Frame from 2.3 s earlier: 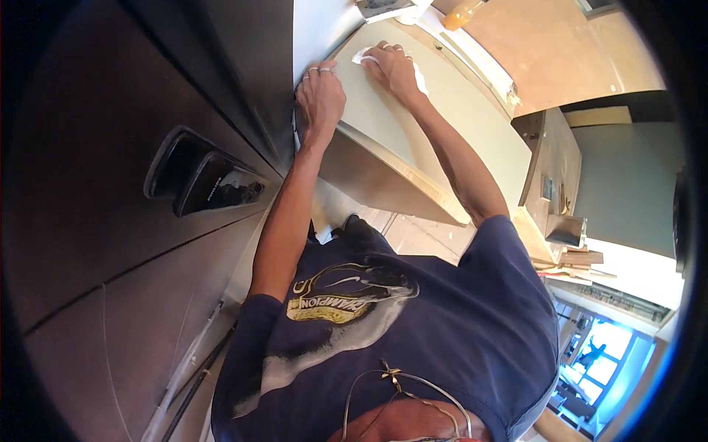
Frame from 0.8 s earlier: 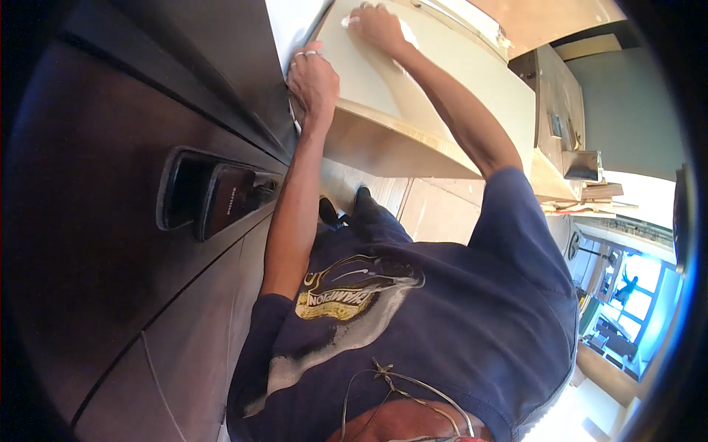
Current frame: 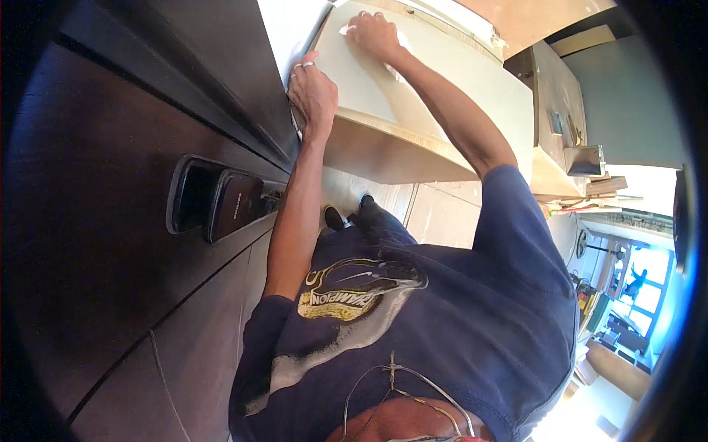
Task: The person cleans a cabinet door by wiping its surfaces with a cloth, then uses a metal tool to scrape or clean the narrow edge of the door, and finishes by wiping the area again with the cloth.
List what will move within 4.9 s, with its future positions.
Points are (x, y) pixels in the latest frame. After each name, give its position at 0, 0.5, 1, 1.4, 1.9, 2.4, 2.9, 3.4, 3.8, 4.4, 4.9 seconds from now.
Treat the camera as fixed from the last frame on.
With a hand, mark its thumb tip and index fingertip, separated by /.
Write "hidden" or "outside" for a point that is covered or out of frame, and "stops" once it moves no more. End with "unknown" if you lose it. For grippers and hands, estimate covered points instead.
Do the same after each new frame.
white cloth: (389, 46) (378, 61) (375, 75) (373, 70) (397, 39) (379, 50) (375, 73) (384, 58) (385, 70) (361, 85) (405, 122)
right hand: (348, 37)/(350, 33) (339, 52)/(340, 47) (342, 52)/(346, 48) (339, 46)/(340, 40) (359, 17)/(362, 12) (347, 23)/(349, 18) (343, 48)/(346, 44) (338, 55)/(343, 52) (340, 60)/(343, 57) (333, 75)/(335, 69) (377, 98)/(378, 93)

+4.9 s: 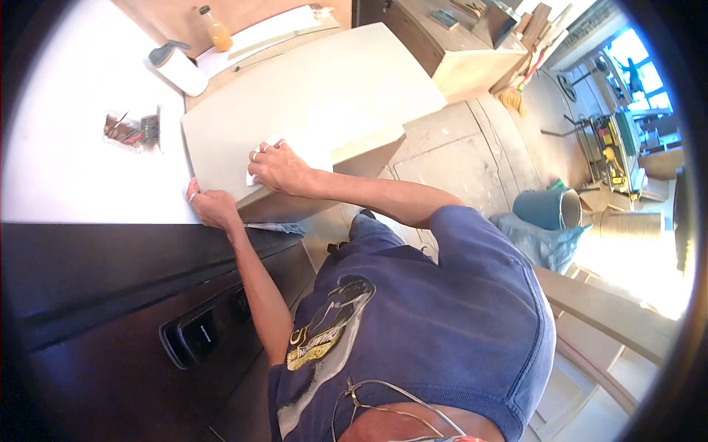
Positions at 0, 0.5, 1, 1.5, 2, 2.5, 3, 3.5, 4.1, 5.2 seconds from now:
white cloth: (301, 158) (449, 182) (497, 185) (486, 166) (489, 161) (488, 164) (465, 132) (466, 90) (443, 36) (510, 13)
left hand: (203, 193)/(196, 180) (233, 166)/(227, 154) (426, 114)/(430, 108) (407, 112)/(407, 107) (408, 141)/(410, 117) (391, 146)/(394, 123) (395, 148)/(402, 128) (386, 154)/(396, 135) (408, 147)/(398, 132) (398, 35)/(393, 21)
right hand: (264, 163)/(262, 158) (440, 145)/(435, 148) (495, 156)/(491, 157) (485, 137)/(480, 136) (484, 133)/(481, 135) (481, 136)/(478, 139) (468, 104)/(463, 106) (481, 64)/(473, 65) (448, 17)/(442, 17) (523, 8)/(526, 5)

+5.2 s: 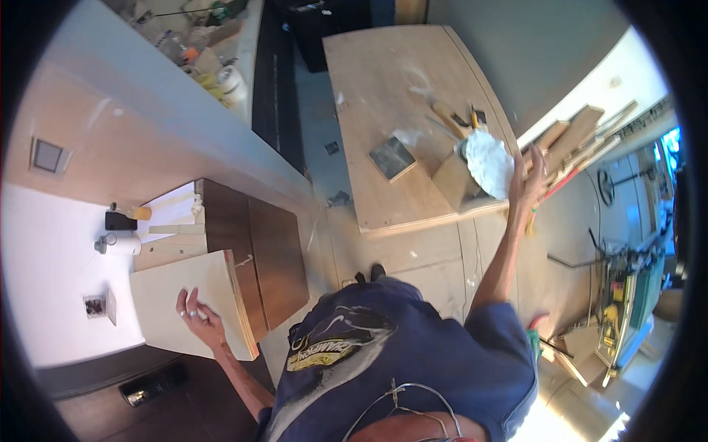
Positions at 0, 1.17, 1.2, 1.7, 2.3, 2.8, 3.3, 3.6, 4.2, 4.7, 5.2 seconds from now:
left hand: (199, 306)/(195, 290) (504, 293)/(523, 285) (510, 287)/(528, 278) (509, 238)/(505, 225) (601, 210)/(599, 203) (626, 215)/(624, 212) (640, 192)/(638, 190) (653, 195)/(652, 195) (664, 220)/(662, 221) (669, 227)/(667, 227) (656, 198)/(653, 197)
right hand: (518, 155)/(529, 146) (547, 318)/(539, 283) (560, 322)/(554, 288) (622, 309)/(619, 287) (645, 269)/(642, 262) (652, 212)/(649, 208) (660, 204)/(658, 203) (644, 220)/(642, 222) (650, 228)/(648, 229) (655, 236)/(653, 236) (648, 241)/(647, 241)

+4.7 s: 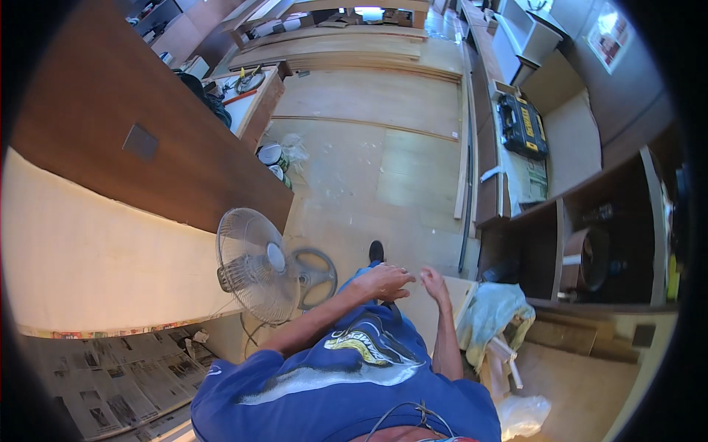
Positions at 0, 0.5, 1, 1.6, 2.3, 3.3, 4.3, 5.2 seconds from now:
left hand: (406, 291)/(410, 279) (355, 178)/(354, 177) (345, 175)/(343, 181) (364, 79)/(364, 81) (359, 70)/(362, 72) outside (213, 14)/(212, 15) (183, 31)/(181, 31)
right hand: (419, 274)/(420, 268) (435, 246)/(432, 249) (428, 150)/(427, 154) (348, 46)/(345, 50) (338, 46)/(337, 53) (317, 42)/(318, 46) (233, 41)/(234, 44) (207, 66)/(209, 68)

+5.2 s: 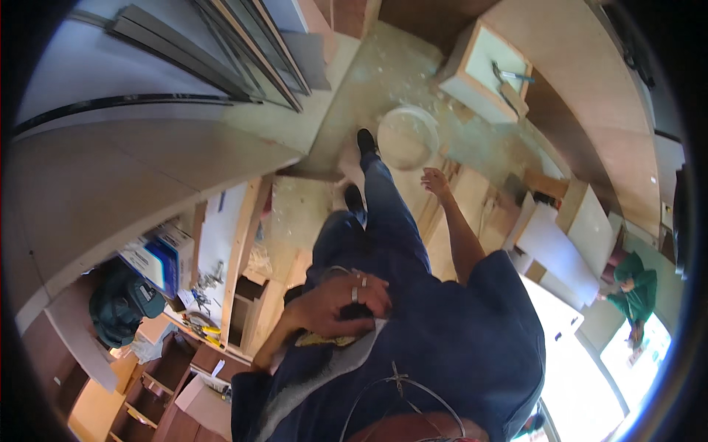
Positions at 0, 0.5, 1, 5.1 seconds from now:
left hand: (370, 326)/(378, 318) (409, 199)/(420, 182) (431, 75)/(441, 54) outside
right hand: (426, 171)/(422, 171) (397, 146)/(393, 147) (418, 101)/(415, 102) unknown

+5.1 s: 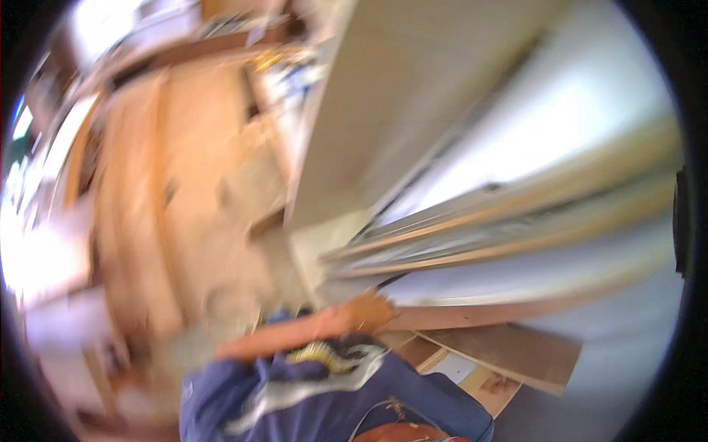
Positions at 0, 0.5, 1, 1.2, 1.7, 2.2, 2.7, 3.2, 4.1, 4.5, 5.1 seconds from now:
left hand: (382, 330)/(385, 316) (332, 292)/(328, 286) (188, 159)/(192, 155) (144, 74)/(148, 75) outside outside outside outside outside outside (433, 0)/(438, 6)

